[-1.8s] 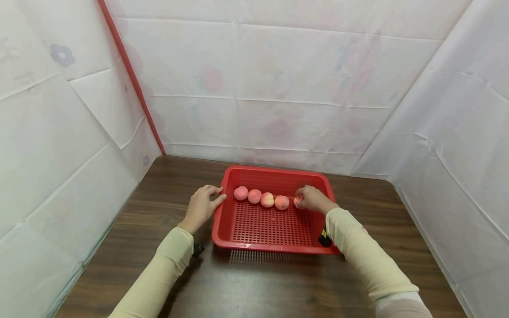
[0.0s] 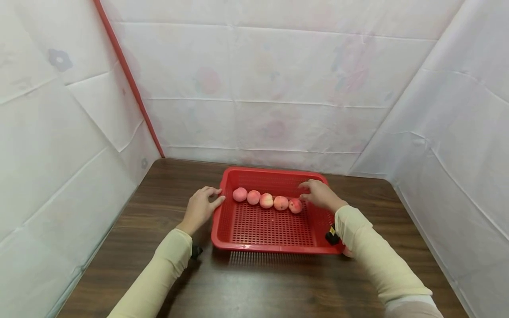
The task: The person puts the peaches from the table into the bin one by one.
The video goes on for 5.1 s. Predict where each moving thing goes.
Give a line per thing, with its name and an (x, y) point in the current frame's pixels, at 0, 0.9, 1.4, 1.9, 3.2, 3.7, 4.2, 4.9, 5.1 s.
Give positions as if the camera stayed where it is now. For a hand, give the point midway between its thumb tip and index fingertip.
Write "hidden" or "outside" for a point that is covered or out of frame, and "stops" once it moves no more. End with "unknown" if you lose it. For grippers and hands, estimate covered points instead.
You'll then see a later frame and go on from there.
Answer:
reddish-pink peach: hidden (358, 233) (358, 233) (358, 233) (357, 233) (357, 233) (355, 232) (355, 219) (356, 213)
right hand: (293, 193) (317, 181) (328, 190) (333, 204) (345, 228) (351, 231) (348, 230) (347, 219) (348, 212)

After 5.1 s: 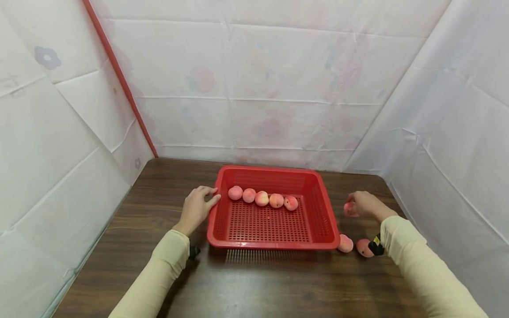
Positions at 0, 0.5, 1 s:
reddish-pink peach: (351, 209) (344, 193) (330, 186)
right hand: (343, 209) (335, 193) (320, 185)

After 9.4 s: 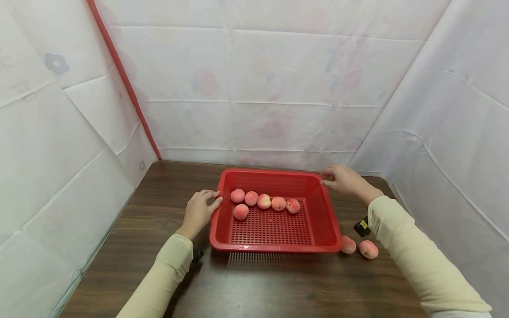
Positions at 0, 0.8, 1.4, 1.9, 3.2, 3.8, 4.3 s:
pale pink peach: (348, 245) (348, 245) (348, 245) (348, 245) (348, 246) (348, 234) (354, 216)
right hand: (314, 181) (330, 203) (333, 225) (336, 232) (339, 244) (340, 233) (346, 217)

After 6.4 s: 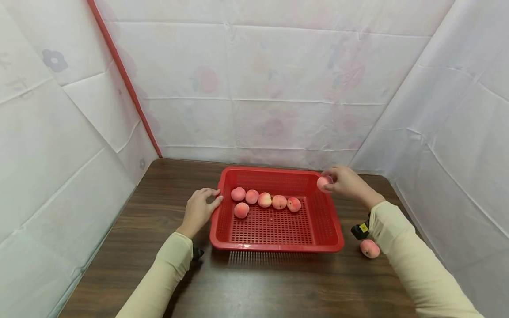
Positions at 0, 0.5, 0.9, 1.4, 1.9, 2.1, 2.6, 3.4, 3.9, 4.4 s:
pale pink peach: (324, 184) (316, 184) (308, 184) (295, 186) (284, 190) (279, 194) (274, 201) (266, 205) (265, 208) (264, 210)
right hand: (316, 183) (308, 183) (300, 182) (286, 185) (274, 190) (269, 194) (262, 201) (256, 207) (255, 208) (254, 211)

